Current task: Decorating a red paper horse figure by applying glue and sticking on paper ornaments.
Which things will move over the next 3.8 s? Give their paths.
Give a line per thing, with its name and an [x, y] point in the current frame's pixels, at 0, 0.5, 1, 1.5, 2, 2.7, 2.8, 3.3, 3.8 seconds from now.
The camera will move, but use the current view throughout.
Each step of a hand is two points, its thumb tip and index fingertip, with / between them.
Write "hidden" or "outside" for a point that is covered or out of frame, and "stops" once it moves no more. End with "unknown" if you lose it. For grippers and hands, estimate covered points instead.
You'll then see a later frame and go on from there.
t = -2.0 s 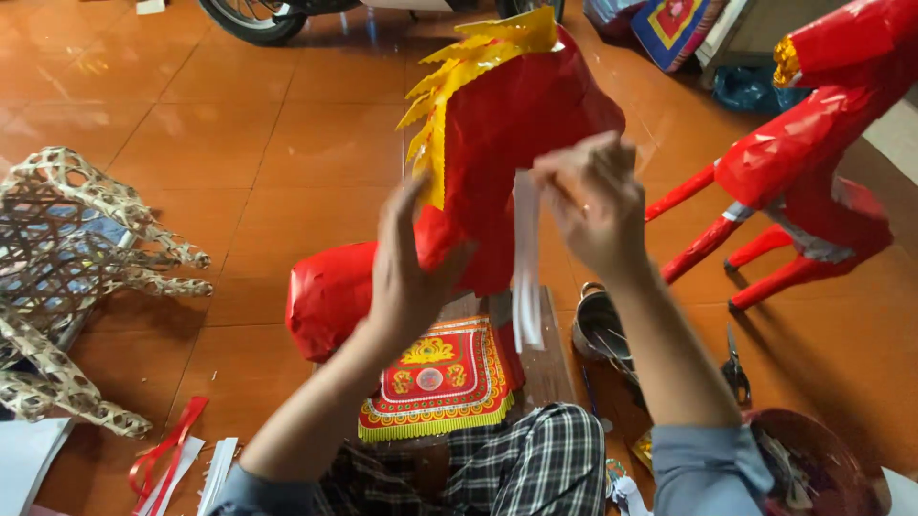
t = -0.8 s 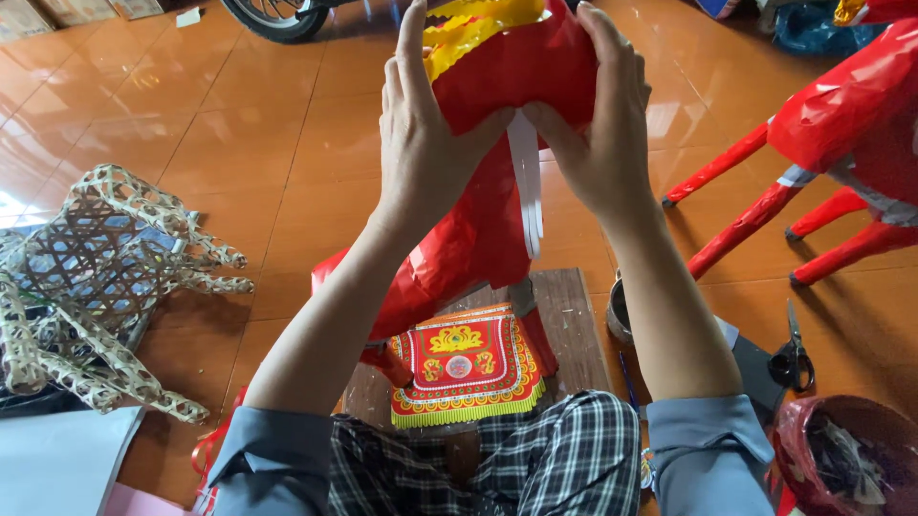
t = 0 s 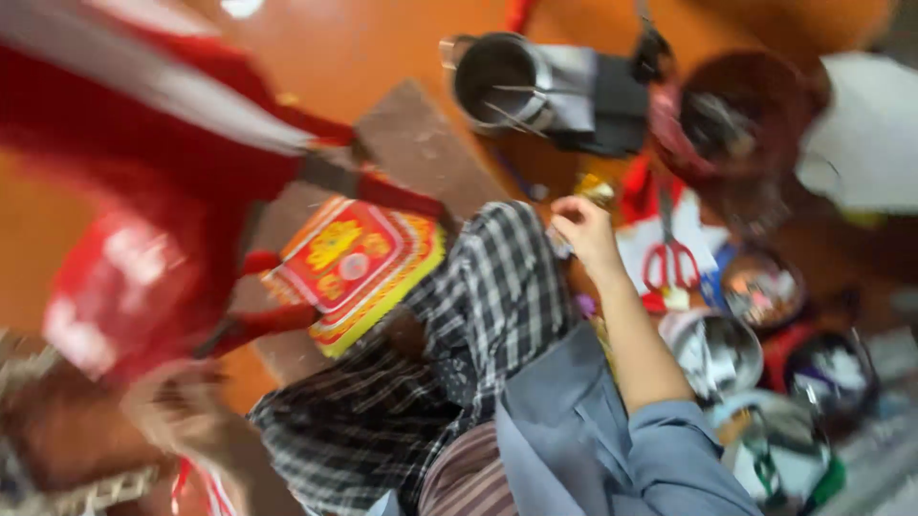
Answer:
colorful paper eye ornament: [579, 240] [579, 240] [572, 239] [467, 286] [466, 135] [466, 108] [449, 127] [337, 195] outside
left hand: [194, 371]/[186, 379] [350, 328]/[352, 326] [353, 339]/[355, 333] [448, 292]/[459, 294] [399, 287]/[391, 275] [390, 314]/[372, 295] [388, 289]/[379, 264] [302, 290]/[292, 286] outside
right hand: [555, 218]/[552, 210] [650, 267]/[655, 282] [580, 253]/[588, 254] [480, 277]/[473, 279] [466, 129]/[460, 125] [461, 94]/[462, 100] [435, 133]/[433, 134] [321, 334]/[290, 296] unknown

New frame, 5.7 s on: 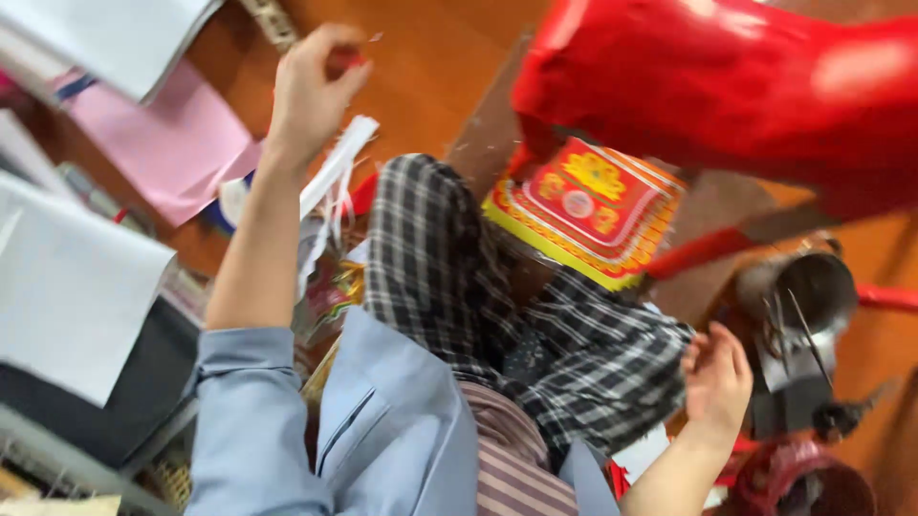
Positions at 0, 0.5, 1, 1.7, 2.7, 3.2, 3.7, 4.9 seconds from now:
red paper horse with yellow mane: [818, 100] [818, 100] [818, 100] [818, 100] [818, 100] [818, 100] [818, 100] [902, 159]
red fringed paper strip: [341, 62] [341, 62] [307, 114] hidden [586, 271] [613, 267] [593, 272] [451, 154]
thin glue stick: [775, 327] hidden hidden [781, 317] [789, 320] [639, 337] hidden [812, 297]
left hand: [368, 67]/[369, 47] [342, 121]/[343, 117] [352, 87]/[350, 87] outside [594, 252]/[616, 236] [615, 272]/[629, 251] [594, 261]/[618, 237] [449, 138]/[450, 107]

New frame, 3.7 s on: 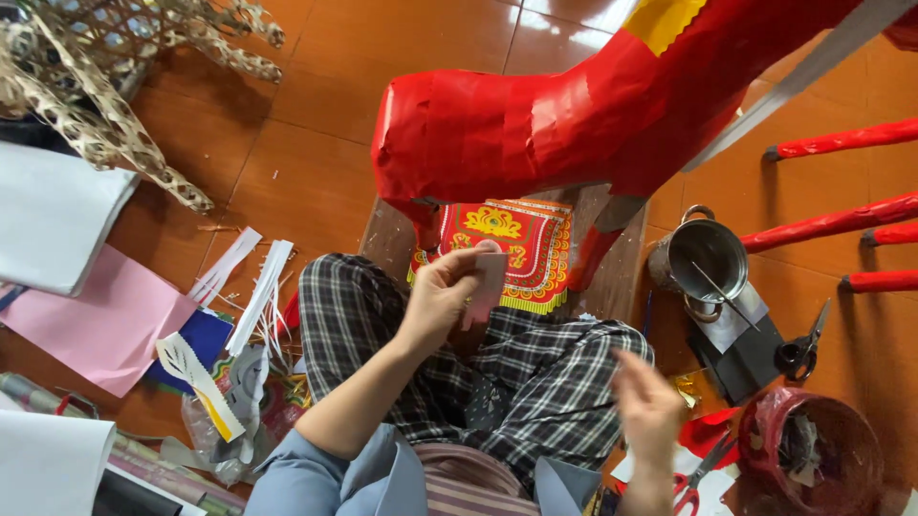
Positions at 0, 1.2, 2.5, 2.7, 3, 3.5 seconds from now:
red paper horse with yellow mane: [588, 126] [635, 122] [666, 143] [673, 146] [671, 150] [602, 156]
red fringed paper strip: [485, 287] [304, 219] hidden hidden hidden hidden
left hand: [480, 277]/[491, 250] [324, 220]/[316, 197] [541, 248]/[543, 172] [522, 243]/[535, 173] [519, 251]/[535, 182] [425, 263]/[416, 241]
right hand: [628, 373]/[623, 351] [421, 245]/[436, 233] [496, 306]/[502, 284] [498, 309]/[505, 284] [492, 308]/[501, 282] [454, 276]/[460, 261]

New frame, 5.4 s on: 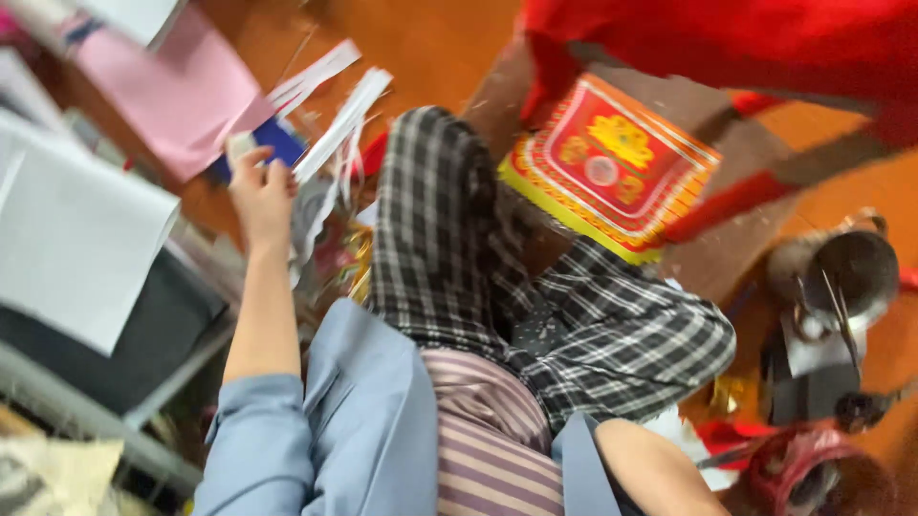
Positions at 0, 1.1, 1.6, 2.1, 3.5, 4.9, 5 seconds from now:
grey paper cutout: [311, 208] [311, 208] [309, 203] [583, 191] [610, 179] stops
white and yellow feather-shaped paper cutout: [241, 148] [267, 183] [263, 172] [257, 182] stops
left hand: [278, 165]/[273, 151] [316, 225]/[312, 224] [305, 199]/[311, 198] [577, 188]/[587, 161] [625, 175]/[625, 150] [531, 238]/[536, 207] [530, 237]/[534, 207]

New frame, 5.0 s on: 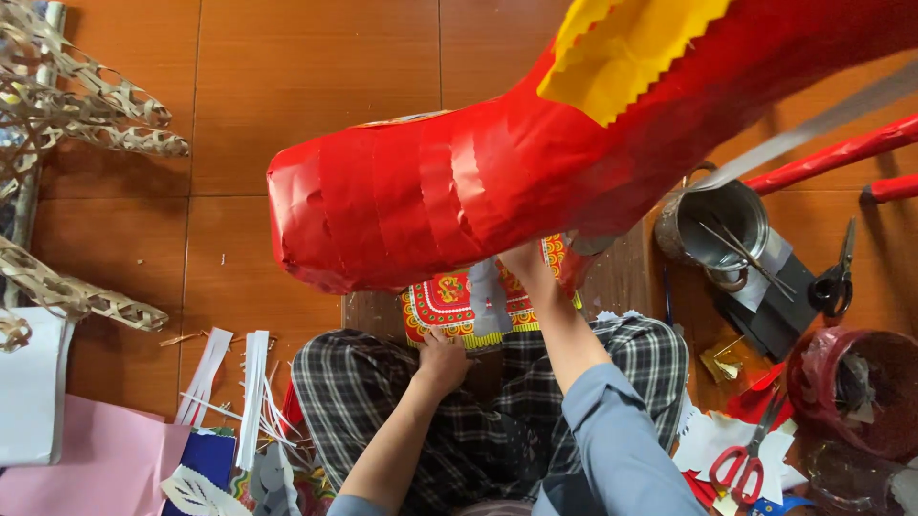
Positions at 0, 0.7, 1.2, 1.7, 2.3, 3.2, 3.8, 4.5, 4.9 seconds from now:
grey paper cutout: [488, 297] [488, 297] [488, 297] [488, 297] [488, 297] [462, 325] [446, 365] [449, 317] [446, 320]
red and yellow patterned paper saddle: [480, 290] [480, 301] [481, 303] [482, 312] [476, 288] [460, 315] [445, 358] [448, 312] [444, 314]
left hand: [470, 364]/[455, 335] [468, 344]/[455, 333] [456, 319]/[447, 297] [446, 314]/[457, 304] [472, 358]/[463, 341] [456, 323]/[439, 295] [268, 322]/[277, 331] [267, 309]/[262, 315] [267, 312]/[256, 319]
right hand: [501, 251]/[509, 257] [489, 278]/[496, 283] [475, 298]/[485, 302] [507, 345]/[506, 312] [513, 241]/[540, 215] [474, 315]/[465, 312] [606, 297]/[606, 290] [600, 264]/[619, 285] [583, 274]/[606, 291]

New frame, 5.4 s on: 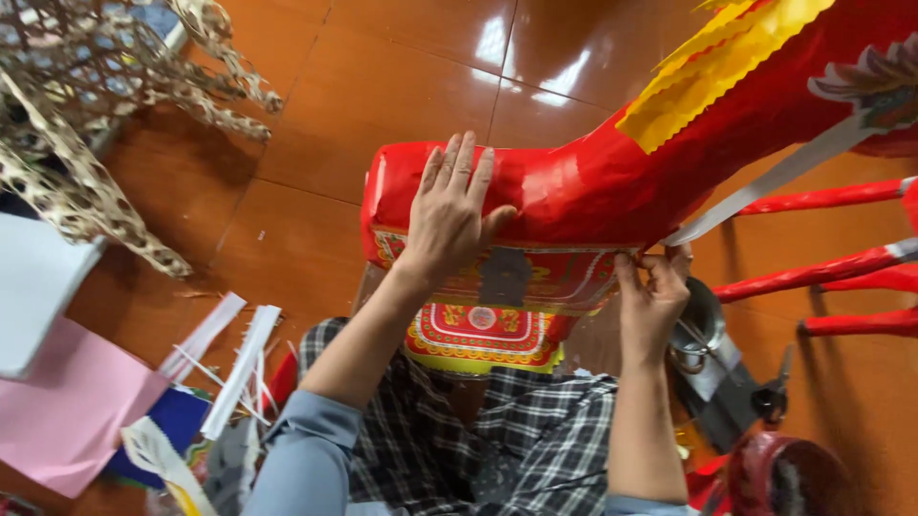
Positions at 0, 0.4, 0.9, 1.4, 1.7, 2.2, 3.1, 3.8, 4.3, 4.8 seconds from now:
red and yellow patterned paper saddle: [502, 275] [505, 274] [501, 277] [505, 272] [508, 267] [503, 262] [469, 253] stops
red-handled scissors: outside outside outside outside outside outside outside outside [715, 496] [789, 475]
left hand: [514, 209]/[487, 155] [510, 198]/[486, 157] [506, 198]/[483, 159] [514, 191]/[498, 142] [449, 205]/[420, 135] [416, 226]/[397, 160] [415, 328]/[420, 324] [454, 351]/[454, 348] [453, 354]/[450, 351] [443, 355]/[440, 351]
right hand: [618, 253]/[632, 268] [598, 249]/[710, 191] [596, 246]/[716, 187] [651, 246]/[713, 210] [650, 293]/[651, 272] [567, 281]/[570, 253] [666, 488]/[671, 489] outside [701, 513]/[721, 506] [772, 490]/[794, 481]

